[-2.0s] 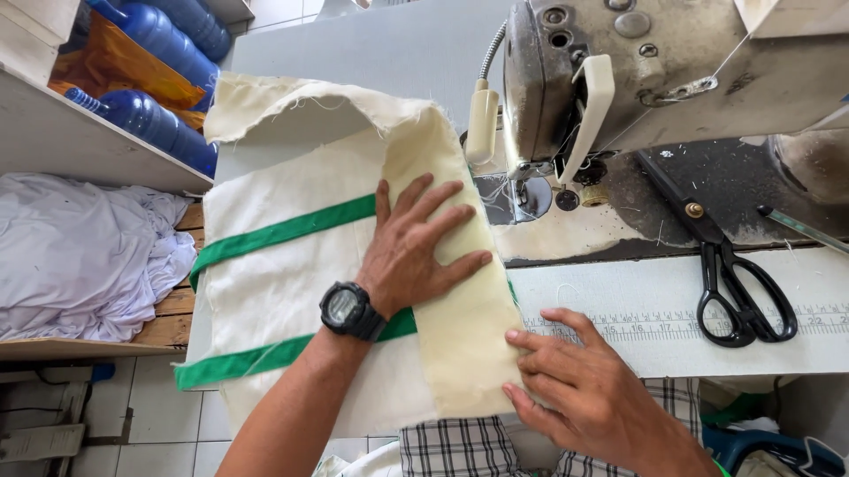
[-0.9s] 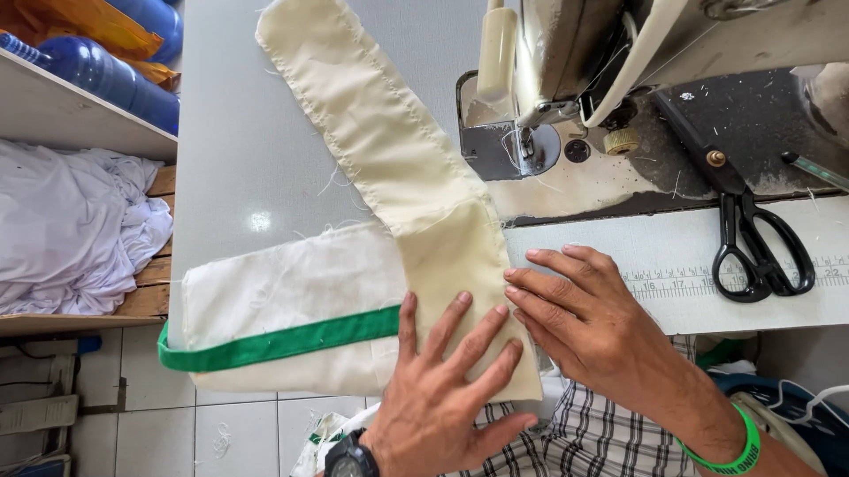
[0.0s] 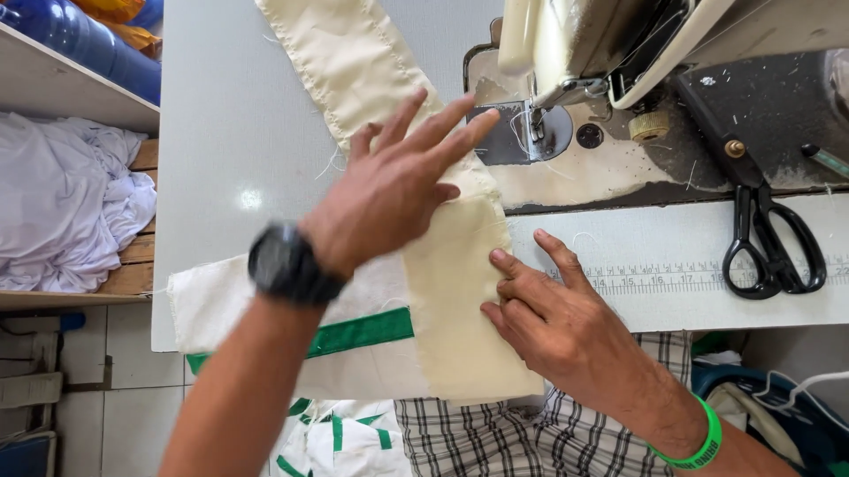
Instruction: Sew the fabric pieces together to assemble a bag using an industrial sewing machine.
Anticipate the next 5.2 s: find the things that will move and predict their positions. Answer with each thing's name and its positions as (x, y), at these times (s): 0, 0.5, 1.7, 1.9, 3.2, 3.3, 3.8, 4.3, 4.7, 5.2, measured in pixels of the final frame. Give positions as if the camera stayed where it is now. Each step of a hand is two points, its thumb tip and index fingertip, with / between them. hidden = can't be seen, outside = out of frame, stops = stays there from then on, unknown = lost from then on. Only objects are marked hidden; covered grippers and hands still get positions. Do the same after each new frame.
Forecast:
white and cream fabric bag piece with green handle: (393, 313) (360, 301) (350, 296) (345, 287) (398, 318) (397, 319) (398, 319) stops
left hand: (444, 197)/(491, 122) (483, 315)/(483, 305) (469, 284)/(472, 273) (459, 263)/(455, 270) (460, 214)/(428, 222) (462, 214)/(428, 221) (465, 216)/(438, 215) (477, 215)/(458, 215) (472, 218)/(455, 219) (470, 218)/(458, 216)
right hand: (489, 304)/(509, 320) (505, 307)/(500, 314) (493, 324)/(510, 344) (494, 327)/(502, 338) (487, 327)/(506, 344) (487, 328)/(506, 345) (487, 328)/(508, 347) (489, 327)/(510, 348) (489, 328)/(509, 345) (489, 328)/(515, 351)

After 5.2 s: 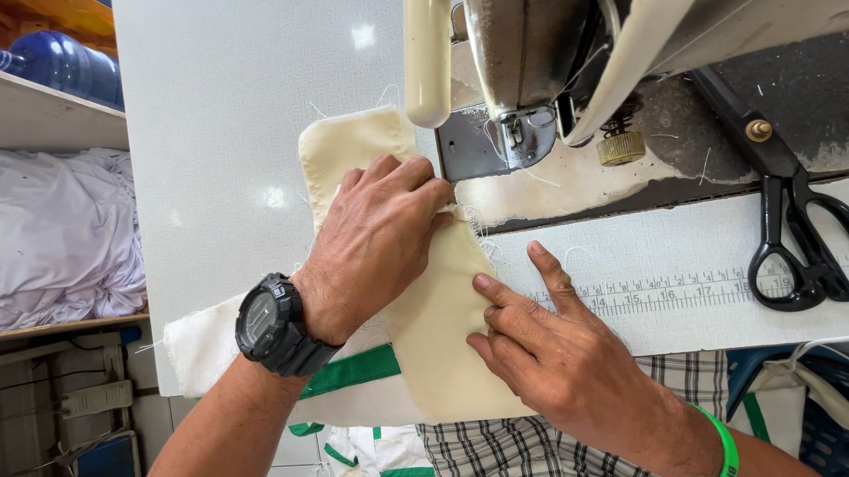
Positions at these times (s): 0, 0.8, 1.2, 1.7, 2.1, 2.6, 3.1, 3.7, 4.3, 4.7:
white and cream fabric bag piece with green handle: (382, 338) (391, 341) (382, 339) (382, 338) (382, 339) (369, 329) (346, 240) (317, 203) stops
left hand: (449, 214)/(436, 213) (440, 225)/(432, 232) (436, 215)/(436, 223) (449, 219)/(441, 219) (451, 218)/(441, 219) (466, 304)/(459, 264) (407, 153)/(393, 98) (427, 168)/(426, 147) (438, 185)/(453, 133) (442, 193)/(449, 136)
right hand: (472, 337)/(502, 360) (472, 336)/(502, 356) (474, 336)/(504, 359) (475, 335)/(502, 360) (474, 337)/(503, 359) (471, 333)/(503, 354) (503, 361)/(512, 309) (513, 342)/(532, 326) (507, 356)/(487, 320) (521, 356)/(492, 324)

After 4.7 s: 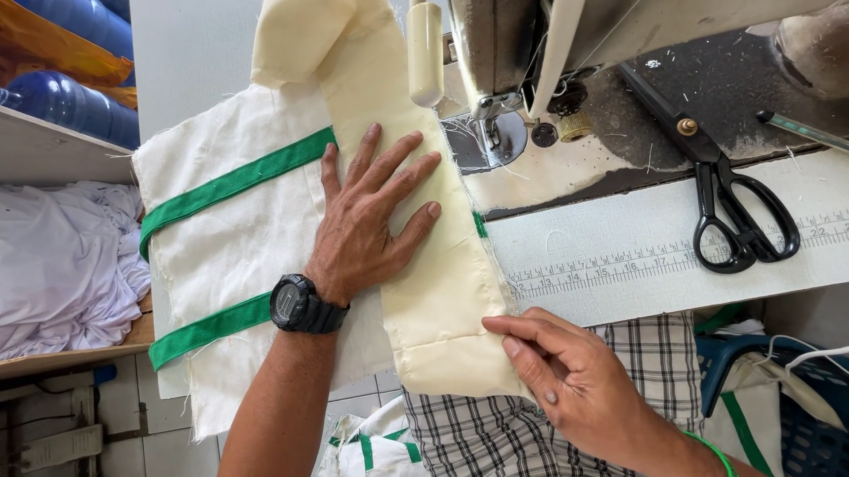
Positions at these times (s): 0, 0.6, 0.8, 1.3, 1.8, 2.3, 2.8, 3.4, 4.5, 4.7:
white and cream fabric bag piece with green handle: (318, 219) (318, 220) (316, 220) (316, 221) (316, 220) (320, 218) (335, 202) (336, 201) (355, 202) (351, 201)
left hand: (433, 207)/(437, 158) (440, 209)/(436, 159) (442, 210)/(437, 160) (444, 214)/(435, 159) (443, 215)/(433, 157) (462, 249)/(433, 150) (470, 291)/(459, 276) (462, 338)/(484, 321) (449, 342)/(484, 313) (451, 363)/(492, 314)
right hand: (511, 349)/(483, 323) (516, 352)/(493, 323) (517, 358)/(500, 323) (511, 354)/(500, 324) (508, 355)/(501, 325) (504, 378)/(524, 336) (499, 378)/(507, 353) (493, 382)/(500, 349) (440, 410)/(421, 365) (468, 396)/(453, 368)

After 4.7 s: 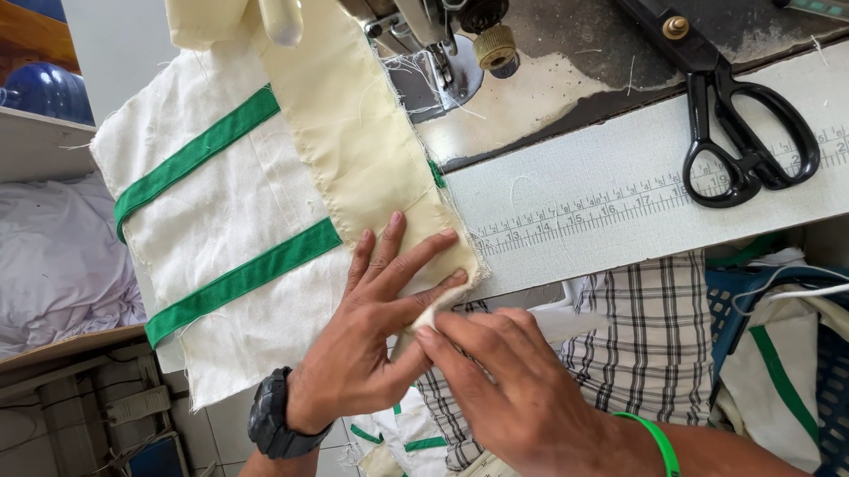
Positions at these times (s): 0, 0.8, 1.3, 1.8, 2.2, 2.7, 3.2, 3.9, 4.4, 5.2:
white and cream fabric bag piece with green handle: (292, 164) (290, 170) (259, 194) (281, 192) (287, 187) (287, 190) (297, 198) (321, 178) (326, 161) (320, 162)
left hand: (427, 333)/(473, 276) (482, 372)/(478, 281) (474, 386)/(477, 308) (413, 201)/(412, 169) (422, 179)/(406, 116) (424, 179)/(405, 118) (440, 195)/(427, 130) (475, 172)/(445, 71) (479, 158)/(445, 54) (477, 153)/(448, 80)
right hand: (444, 369)/(425, 341) (528, 372)/(512, 352) (502, 318)/(491, 274) (450, 230)/(438, 208) (472, 216)/(462, 187) (512, 152)/(522, 120) (556, 102)/(550, 68) (496, 199)/(484, 159) (499, 189)/(490, 149) (499, 184)/(486, 144)

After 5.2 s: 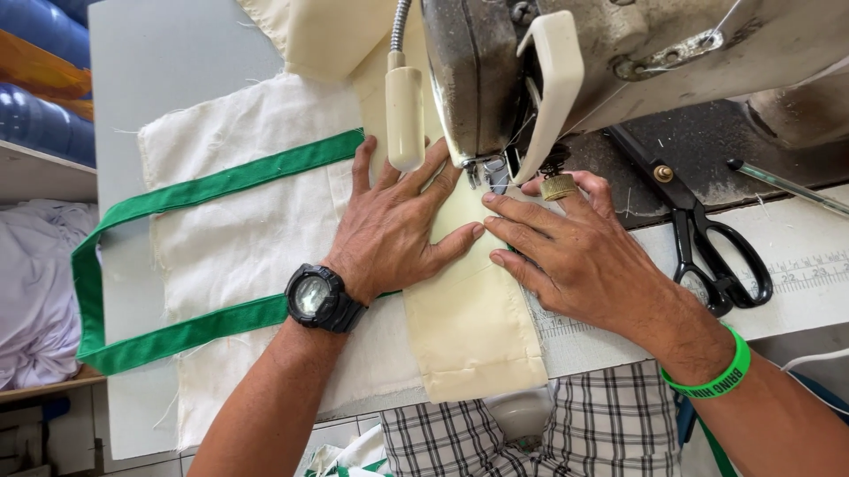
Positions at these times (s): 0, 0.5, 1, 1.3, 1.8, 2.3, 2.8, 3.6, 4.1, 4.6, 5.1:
white and cream fabric bag piece with green handle: (340, 220) (340, 223) (339, 222) (340, 222) (340, 222) (340, 223) (341, 222) (341, 220) (330, 205) (334, 200) (371, 287)
left hand: (481, 228)/(458, 166) (479, 228)/(459, 165) (478, 228)/(459, 161) (478, 228)/(460, 163) (479, 229)/(463, 162) (480, 228)/(462, 162) (480, 228)/(461, 165) (478, 221)/(458, 165) (446, 233)/(421, 162) (423, 425)/(398, 425) (414, 470)/(402, 451)
right hand: (497, 256)/(488, 221) (495, 255)/(487, 222) (495, 256)/(485, 221) (495, 256)/(485, 221) (497, 256)/(487, 222) (496, 255)/(486, 221) (495, 255)/(487, 222) (492, 247)/(488, 216) (528, 345)/(528, 293) (510, 424)/(502, 419) outside

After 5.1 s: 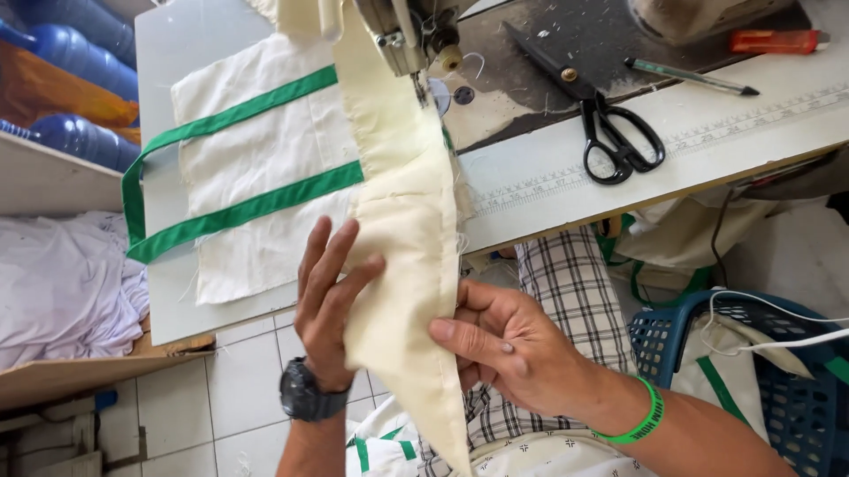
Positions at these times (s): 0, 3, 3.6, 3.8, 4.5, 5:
left hand: (381, 287)/(370, 273) (447, 234)/(433, 231) (453, 245)/(437, 235) (455, 249)/(445, 235) stops
right hand: (438, 328)/(414, 312) (485, 222)/(469, 213) (487, 248)/(485, 232) (485, 250)/(485, 234) (483, 250)/(492, 243) (482, 252)/(487, 241)

